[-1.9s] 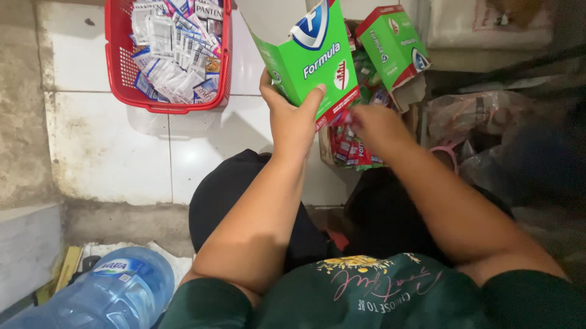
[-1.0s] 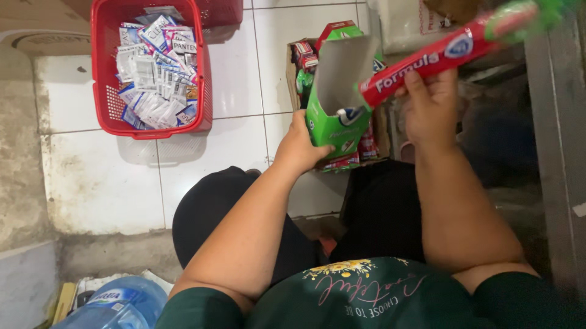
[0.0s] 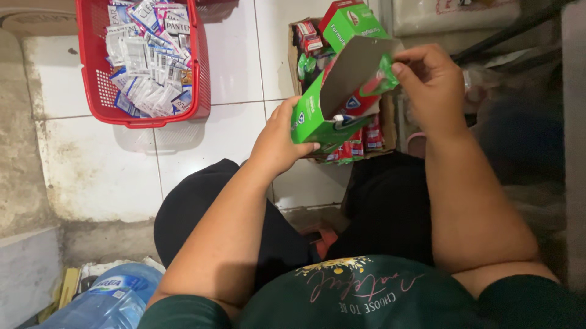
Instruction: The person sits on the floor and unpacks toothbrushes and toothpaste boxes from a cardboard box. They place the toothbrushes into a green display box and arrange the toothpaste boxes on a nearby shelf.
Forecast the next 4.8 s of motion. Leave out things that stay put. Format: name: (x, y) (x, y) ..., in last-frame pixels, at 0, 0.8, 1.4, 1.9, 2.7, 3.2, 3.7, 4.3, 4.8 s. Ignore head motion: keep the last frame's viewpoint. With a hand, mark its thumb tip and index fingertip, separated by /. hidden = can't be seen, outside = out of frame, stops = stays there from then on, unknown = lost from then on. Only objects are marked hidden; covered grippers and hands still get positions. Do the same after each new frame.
open green Formula display box: (337, 99) (310, 72) (313, 44) (425, 114) (470, 137) (467, 144) (431, 57) (390, 53) (404, 61)
red and green toothbrush pack: (368, 90) (332, 53) (334, 14) (489, 94) (546, 135) hidden hidden hidden hidden
red and green toothbrush pack: hidden hidden (371, 110) outside outside (538, 174) (500, 47) (441, 50) (458, 73)
left hand: (316, 149)/(299, 98) (301, 126)/(268, 81) (309, 103)/(269, 60) (387, 165)/(374, 103) (413, 190)/(417, 122) (406, 189)/(420, 124) (389, 123)/(376, 53) (360, 127)/(338, 58) (367, 135)/(352, 63)
right hand: (395, 66)/(397, 58) (319, 150)/(323, 144) (371, 143)/(382, 126) (556, 155)/(570, 143) (535, 177)/(573, 159) outside (474, 157)/(503, 140) (340, 122)/(336, 112) (340, 93)/(342, 79)

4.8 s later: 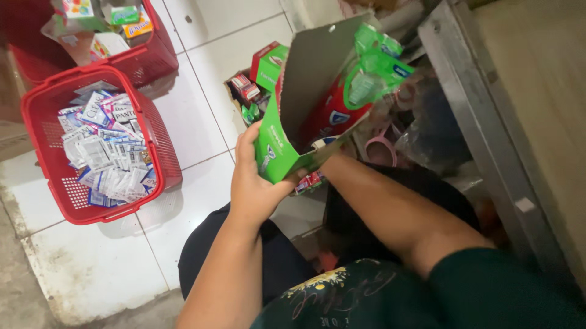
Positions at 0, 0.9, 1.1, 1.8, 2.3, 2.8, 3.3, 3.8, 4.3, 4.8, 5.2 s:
open green Formula display box: (307, 105) (330, 99) (364, 127) (367, 133) (371, 145) (370, 140) (363, 126) (339, 127) (341, 133) (339, 119) (345, 131)
red and green toothbrush pack: (353, 101) (360, 70) (408, 108) hidden hidden hidden hidden hidden hidden hidden hidden
red and green toothbrush pack: hidden (523, 83) outside (528, 143) (497, 163) (452, 166) (432, 140) (400, 125) (400, 131) (408, 98) hidden
left hand: (304, 173)/(264, 122) (326, 165)/(283, 119) (344, 188)/(310, 134) (350, 194)/(316, 144) (351, 202)/(319, 147) (350, 203)/(315, 148) (344, 198)/(301, 140) (326, 194)/(282, 138) (326, 196)/(287, 138) (335, 188)/(289, 134) (344, 202)/(295, 149)
right hand: (290, 133)/(288, 120) (456, 144)/(465, 131) (490, 146)/(523, 130) (494, 150)/outside (517, 151)/outside (470, 163)/(496, 148) (451, 158)/(481, 140) (306, 120)/(309, 107) (309, 116)/(312, 105) (352, 123)/(352, 112) (442, 148)/(445, 125)

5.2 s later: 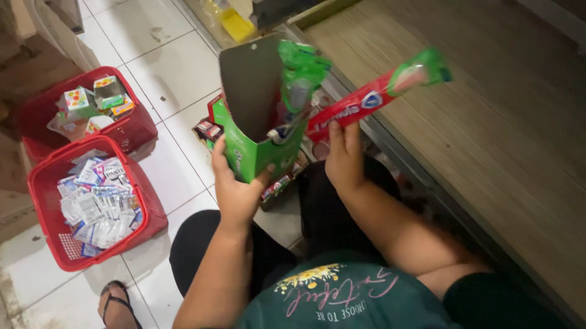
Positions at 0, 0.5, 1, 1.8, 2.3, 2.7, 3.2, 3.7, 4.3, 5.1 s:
open green Formula display box: (258, 117) (274, 143) (271, 142) (169, 153) (97, 195) (129, 187) (139, 186) (129, 183) (122, 184) (194, 173)
brown cardboard box of toothbrushes: (266, 169) (266, 169) (266, 169) (266, 169) (260, 154) (268, 164) (245, 198) (219, 197) stops
red and green toothbrush pack: (377, 96) (366, 68) (306, 112) (180, 110) hidden hidden hidden hidden hidden hidden
red and green toothbrush pack: hidden hidden hidden hidden hidden hidden hidden (245, 212) (206, 91) (173, 137)
left hand: (271, 167)/(228, 134) (279, 189)/(235, 156) (279, 192)/(232, 158) (199, 198)/(141, 179) (117, 210)/(70, 219) (146, 208)/(103, 210) (155, 207)/(112, 207) (144, 199)/(103, 202) (149, 205)/(106, 213) (206, 207)/(173, 189)
right hand: (334, 123)/(333, 109) (325, 111)/(327, 93) (347, 97)/(375, 52) (243, 88)/(234, 72) (250, 193)/(249, 181) (259, 196)/(257, 193) (234, 234)/(233, 228) (223, 201)/(220, 192) (214, 77)/(227, 37) (179, 134)/(173, 111)

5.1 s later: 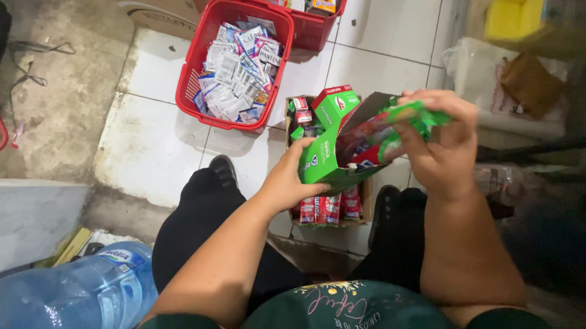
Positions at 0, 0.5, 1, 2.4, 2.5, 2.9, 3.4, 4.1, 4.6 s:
open green Formula display box: (346, 148) (340, 148) (304, 115) (337, 137) (335, 136) (339, 138) (308, 111) (284, 102) (327, 126)
red and green toothbrush pack: (389, 123) (370, 125) hidden hidden hidden hidden hidden hidden hidden
red and green toothbrush pack: hidden hidden hidden (412, 112) (402, 119) (390, 124) (340, 86) hidden hidden
red and green toothbrush pack: hidden hidden hidden hidden hidden hidden hidden (343, 194) (456, 111)
left hand: (326, 189)/(314, 141) (325, 183)/(309, 137) (305, 146)/(268, 113) (329, 174)/(304, 136) (328, 171)/(301, 134) (331, 176)/(309, 134) (313, 146)/(275, 114) (295, 131)/(252, 107) (322, 162)/(294, 123)
right hand: (394, 121)/(429, 104) (394, 126)/(392, 109) (316, 194)/(316, 176) (391, 128)/(397, 118) (381, 133)/(395, 116) (392, 124)/(413, 106) (356, 147)/(357, 135) (339, 192)/(343, 173) (449, 120)/(458, 104)

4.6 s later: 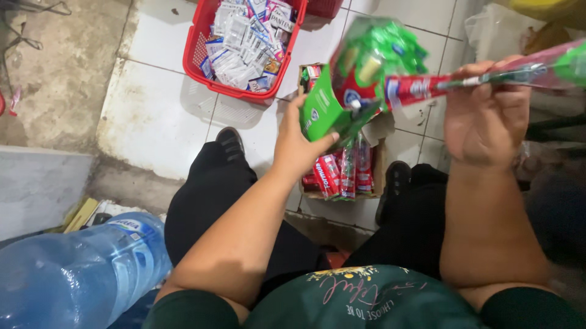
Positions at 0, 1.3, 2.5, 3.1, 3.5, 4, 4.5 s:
open green Formula display box: (341, 99) (350, 103) (302, 80) (286, 78) (283, 73) (321, 87) (354, 118)
red and green toothbrush pack: (490, 78) (381, 89) hidden hidden hidden hidden hidden
red and green toothbrush pack: hidden hidden hidden hidden (337, 167) (477, 78) (416, 102)
left hand: (335, 137)/(305, 96) (339, 144)/(314, 100) (310, 113)/(266, 81) (297, 103)/(252, 77) (294, 101)/(248, 77) (322, 125)/(283, 94) (340, 157)/(317, 116)
right hand: (481, 89)/(494, 70) (403, 92)/(426, 66) (321, 180)/(313, 158) (330, 187)/(326, 174) (334, 170)/(337, 152) (431, 96)/(430, 82) (400, 107)/(415, 90)

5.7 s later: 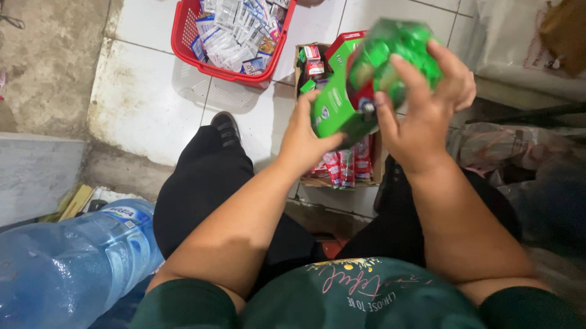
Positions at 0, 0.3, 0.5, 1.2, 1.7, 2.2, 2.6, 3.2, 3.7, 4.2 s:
open green Formula display box: (353, 101) (297, 62) (292, 61) (283, 54) (344, 99) (345, 99) (289, 65) (276, 55) (325, 75) (341, 96)
red and green toothbrush pack: hidden hidden (343, 149) (395, 93) (409, 59) (366, 65) hidden hidden hidden hidden
red and green toothbrush pack: hidden (312, 162) (312, 162) (312, 162) (312, 162) (312, 162) (312, 162) (313, 144) (440, 66) (337, 57)
left hand: (343, 136)/(318, 93) (307, 97)/(262, 68) (302, 92)/(254, 64) (297, 88)/(250, 66) (336, 135)/(309, 95) (339, 137)/(312, 95) (301, 96)/(251, 67) (291, 86)/(238, 64) (325, 117)/(289, 83) (335, 136)/(312, 92)
right hand: (383, 98)/(396, 69) (339, 134)/(337, 124) (331, 168)/(332, 148) (400, 129)/(395, 85) (369, 89)/(385, 65) (365, 90)/(362, 69) (327, 132)/(327, 117) (335, 158)/(339, 141) (425, 79)/(441, 62) (345, 97)/(373, 76)

